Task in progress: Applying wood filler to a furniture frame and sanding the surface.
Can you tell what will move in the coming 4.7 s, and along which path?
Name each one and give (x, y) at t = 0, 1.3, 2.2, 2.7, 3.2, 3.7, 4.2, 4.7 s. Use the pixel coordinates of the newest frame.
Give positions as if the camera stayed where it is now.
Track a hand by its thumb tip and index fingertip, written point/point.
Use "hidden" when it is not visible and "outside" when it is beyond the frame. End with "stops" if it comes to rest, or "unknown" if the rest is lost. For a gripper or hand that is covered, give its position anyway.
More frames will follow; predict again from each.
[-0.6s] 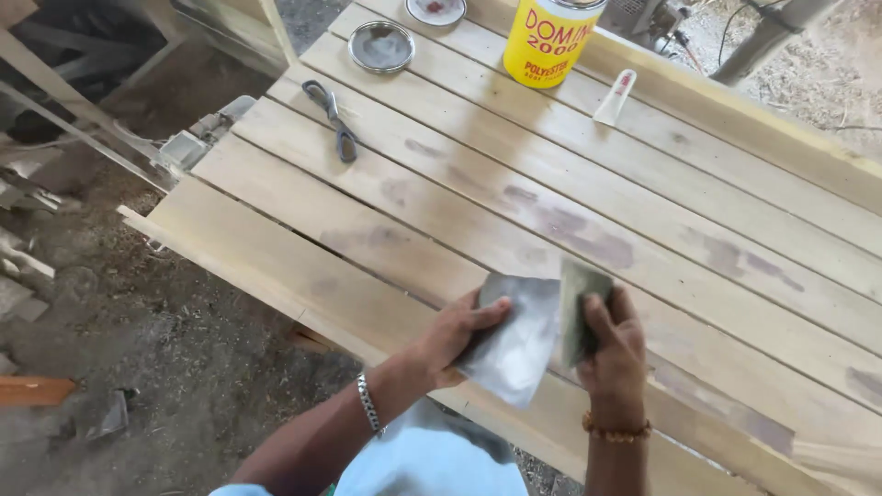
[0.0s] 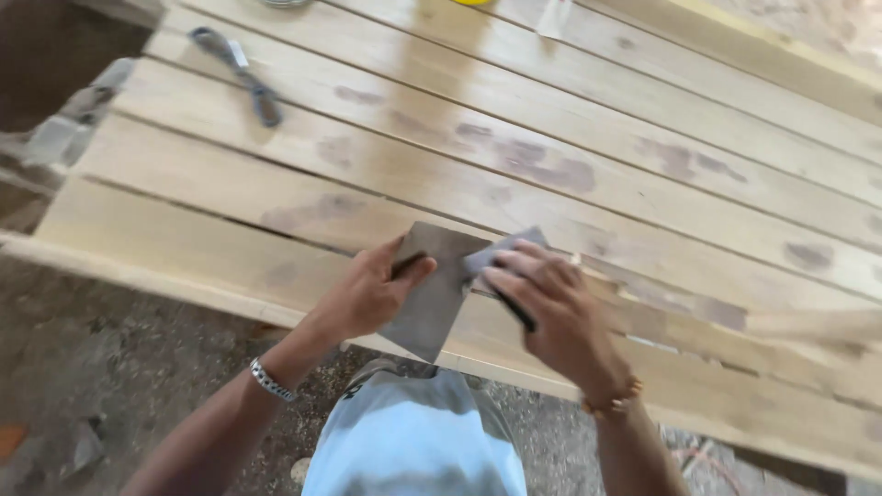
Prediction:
large gray metal scraper plate: (433, 289) (331, 338) (491, 260) (414, 262) (278, 249) (211, 198) (222, 271) (292, 270)
small metal putty scraper: (504, 269) (672, 206) (626, 173) (433, 250) (334, 263) (384, 227) (372, 220) (321, 266)
left hand: (430, 262)/(421, 256) (314, 342)/(304, 340) (466, 250)/(479, 249) (403, 251)/(414, 248) (265, 233)/(280, 236) (198, 188)/(217, 198) (206, 258)/(228, 259) (274, 256)/(294, 258)
right hand: (508, 295)/(490, 272) (684, 213)/(684, 217) (629, 174)/(634, 176) (447, 267)/(427, 240) (346, 284)/(320, 260) (389, 230)/(383, 226) (388, 228)/(370, 209) (317, 288)/(308, 244)

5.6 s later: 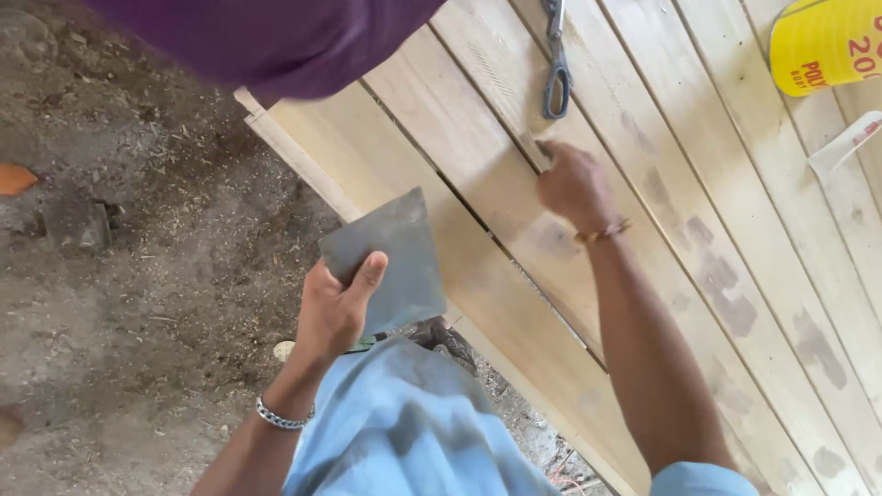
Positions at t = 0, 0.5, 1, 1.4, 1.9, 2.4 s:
large gray metal scraper plate: (387, 265) (383, 282) (425, 252) (411, 254) (228, 240) (303, 281)
small metal putty scraper: (543, 145) (544, 145) (480, 263) (522, 283) (525, 138) (470, 170)
left hand: (382, 258)/(381, 268) (372, 269)/(378, 274) (400, 236)/(418, 230) (407, 237)/(403, 261) (196, 234)/(213, 241) (267, 257)/(285, 244)
right hand: (554, 175)/(537, 148) (540, 167)/(537, 140) (478, 281)/(471, 231) (525, 299)/(502, 251) (528, 139)/(527, 124) (490, 181)/(473, 152)

